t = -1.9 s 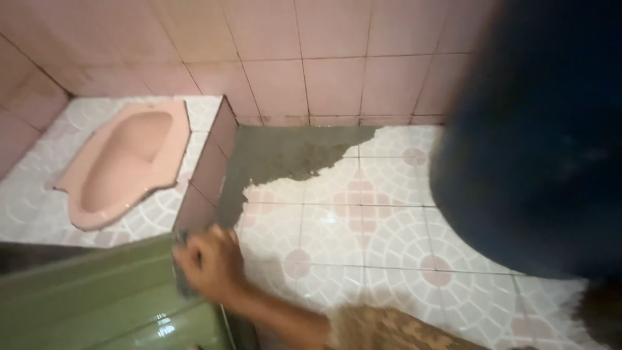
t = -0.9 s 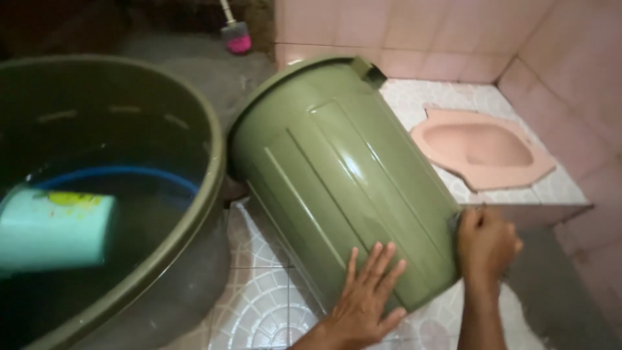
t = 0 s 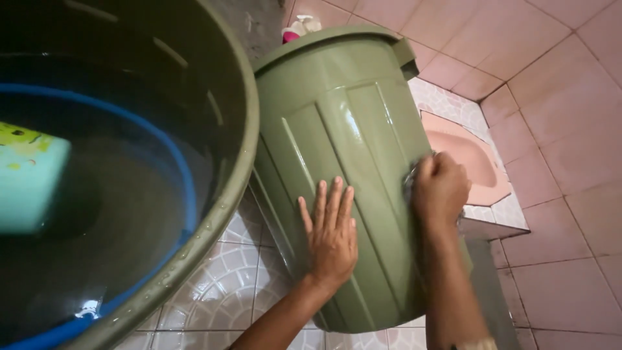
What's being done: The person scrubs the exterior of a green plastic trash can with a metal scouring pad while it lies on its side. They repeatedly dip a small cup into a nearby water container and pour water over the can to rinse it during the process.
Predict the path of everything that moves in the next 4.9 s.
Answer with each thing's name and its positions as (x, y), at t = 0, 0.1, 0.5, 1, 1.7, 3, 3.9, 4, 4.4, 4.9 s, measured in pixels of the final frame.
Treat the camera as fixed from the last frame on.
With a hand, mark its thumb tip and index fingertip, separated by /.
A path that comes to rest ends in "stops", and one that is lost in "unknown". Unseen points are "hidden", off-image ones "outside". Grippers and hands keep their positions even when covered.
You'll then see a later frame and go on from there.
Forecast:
green plastic trash can: (350, 175) (348, 174) (353, 174) (354, 168) (365, 168) (382, 166) (393, 163) (395, 168) (413, 180) (424, 189)
metal scouring pad: (413, 181) (409, 177) (393, 177) (409, 204) (392, 150) (405, 202) (452, 277) (465, 259) (443, 305) (474, 273)
left hand: (353, 221)/(348, 188) (350, 220)/(346, 186) (351, 217)/(349, 186) (353, 218)/(351, 185) (354, 218)/(350, 185) (352, 219)/(343, 186) (413, 235)/(421, 202) (413, 237)/(423, 205) (409, 234)/(422, 205) (405, 231)/(418, 205)
right hand: (424, 162)/(427, 175) (420, 157)/(423, 169) (374, 151)/(382, 158) (382, 171)/(388, 168) (363, 115)/(367, 108) (355, 198)/(358, 187) (460, 257)/(467, 255) (484, 238)/(486, 238) (436, 297)/(438, 296) (455, 278)/(456, 280)

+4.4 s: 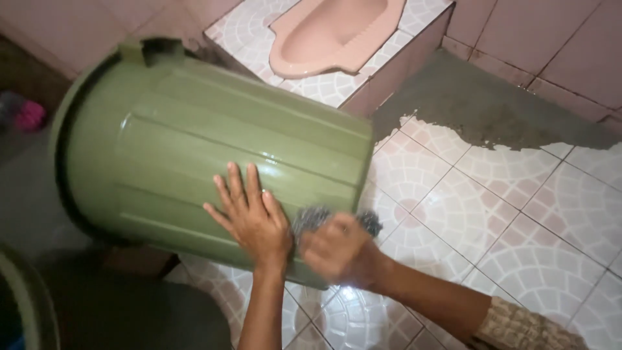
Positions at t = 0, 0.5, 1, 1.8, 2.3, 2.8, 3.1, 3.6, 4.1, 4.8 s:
green plastic trash can: (214, 163) (225, 160) (218, 161) (225, 157) (227, 157) (213, 154) (216, 155) (224, 149) (219, 152) (219, 149)
metal scouring pad: (326, 222) (336, 168) (344, 136) (327, 171) (326, 186) (345, 126) (352, 132) (340, 149) (330, 155) (353, 123)
left hand: (268, 192)/(252, 164) (263, 194)/(251, 166) (295, 213)/(286, 181) (294, 214)/(287, 182) (300, 214)/(286, 182) (338, 263)/(317, 236) (317, 259)/(321, 230) (344, 228)/(319, 188) (318, 219)/(314, 187) (317, 219)/(314, 185)
right hand: (315, 223)/(317, 220) (323, 189)/(329, 187) (345, 128)/(347, 130) (331, 177)/(335, 179) (327, 200)/(334, 199) (346, 101)/(349, 109) (351, 109)/(356, 116) (347, 128)/(349, 133) (343, 144)/(347, 154) (362, 106)/(364, 119)

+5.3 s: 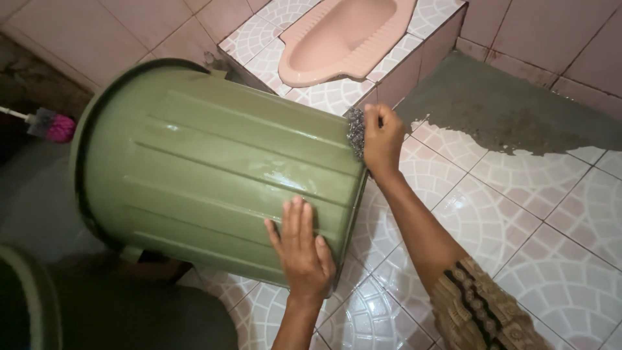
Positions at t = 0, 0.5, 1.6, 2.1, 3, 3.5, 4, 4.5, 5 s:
green plastic trash can: (220, 171) (215, 166) (208, 169) (208, 169) (212, 170) (207, 173) (204, 172) (212, 172) (216, 169)
metal scouring pad: (357, 133) (358, 138) (355, 139) (348, 149) (325, 194) (329, 170) (341, 143) (357, 124) (364, 118)
left hand: (318, 235)/(307, 204) (298, 236)/(277, 213) (296, 240)/(282, 214) (298, 241)/(284, 215) (297, 238)/(286, 213) (301, 239)/(289, 214) (299, 237)/(288, 212) (300, 240)/(295, 211) (302, 241)/(305, 214)
right hand: (363, 114)/(366, 126) (369, 121)/(371, 137) (365, 121)/(365, 136) (361, 131)/(360, 143) (323, 204)/(330, 206) (325, 172)/(335, 179) (347, 126)/(352, 137) (368, 102)/(366, 119) (373, 97)/(370, 116)

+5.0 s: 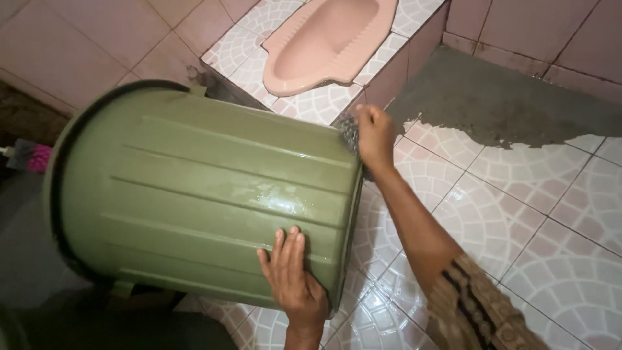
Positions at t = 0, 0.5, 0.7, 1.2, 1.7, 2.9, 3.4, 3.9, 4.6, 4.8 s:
metal scouring pad: (351, 131) (353, 133) (327, 178) (327, 184) (350, 143) (370, 149) (317, 213) (327, 217) (327, 217) (354, 151)
left hand: (296, 263)/(297, 235) (298, 267)/(298, 237) (295, 263)/(295, 235) (296, 262)/(289, 235) (303, 279)/(278, 255) (334, 245)/(338, 196) (317, 237)/(305, 211) (308, 243)/(303, 215) (284, 241)/(266, 216) (284, 243)/(269, 217)
right hand: (358, 110)/(357, 129) (362, 112)/(359, 130) (338, 178)/(342, 191) (336, 185)/(340, 191) (351, 117)/(356, 132) (371, 121)/(376, 139) (328, 212)/(334, 214) (328, 228)/(339, 237) (335, 209)/(342, 217) (363, 128)/(366, 144)

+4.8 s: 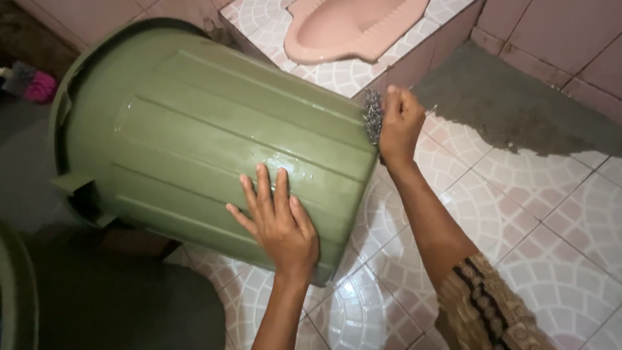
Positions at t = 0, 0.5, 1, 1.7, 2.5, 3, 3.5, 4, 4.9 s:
green plastic trash can: (214, 148) (211, 145) (212, 144) (216, 152) (214, 143) (217, 138) (203, 165) (193, 177) (201, 198)
metal scouring pad: (374, 117) (374, 120) (367, 127) (369, 118) (330, 176) (340, 175) (325, 165) (324, 165) (341, 154)
left hand: (293, 198)/(282, 169) (294, 199)/(285, 169) (294, 198)/(285, 168) (292, 200)/(285, 170) (292, 201)/(284, 172) (282, 218)/(248, 181) (287, 216)/(257, 180) (292, 211)/(272, 178) (297, 213)/(285, 184)
right hand: (388, 94)/(388, 112) (387, 101)/(382, 118) (381, 112)/(380, 129) (380, 104)/(379, 120) (308, 193)/(319, 192) (314, 185)/(325, 181) (291, 179)/(300, 174) (301, 171)/(313, 170) (338, 133)/(355, 145)

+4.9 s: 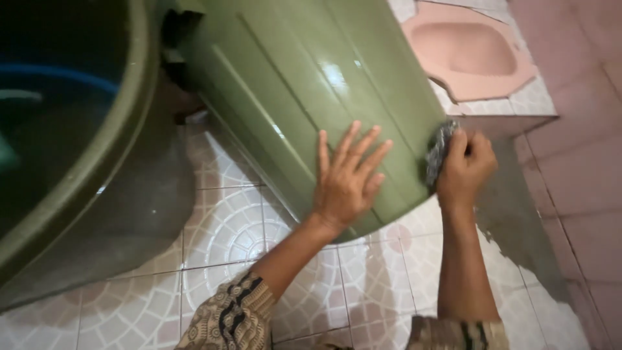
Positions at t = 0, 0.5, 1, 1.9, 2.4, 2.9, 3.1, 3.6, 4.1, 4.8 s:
green plastic trash can: (311, 97) (328, 90) (330, 82) (354, 72) (357, 65) (363, 67) (367, 67) (377, 66) (373, 62) (359, 58)
metal scouring pad: (440, 153) (438, 163) (446, 165) (457, 174) (453, 162) (455, 171) (480, 145) (478, 137) (468, 151) (476, 142)
left hand: (387, 173)/(391, 142) (382, 169)/(389, 143) (382, 170)/(392, 145) (423, 223)/(463, 187) (407, 187)/(422, 158) (399, 185)/(422, 164) (400, 185)/(423, 163) (403, 184)/(423, 162) (402, 184)/(422, 161) (386, 233)/(390, 194)
right hand: (456, 134)/(459, 153) (449, 154)/(445, 164) (465, 156)/(459, 163) (485, 152)/(475, 163) (478, 155)/(466, 162) (471, 177)/(458, 179) (510, 145)/(487, 153) (501, 130)/(484, 140) (492, 146)/(482, 154) (504, 127)/(488, 141)

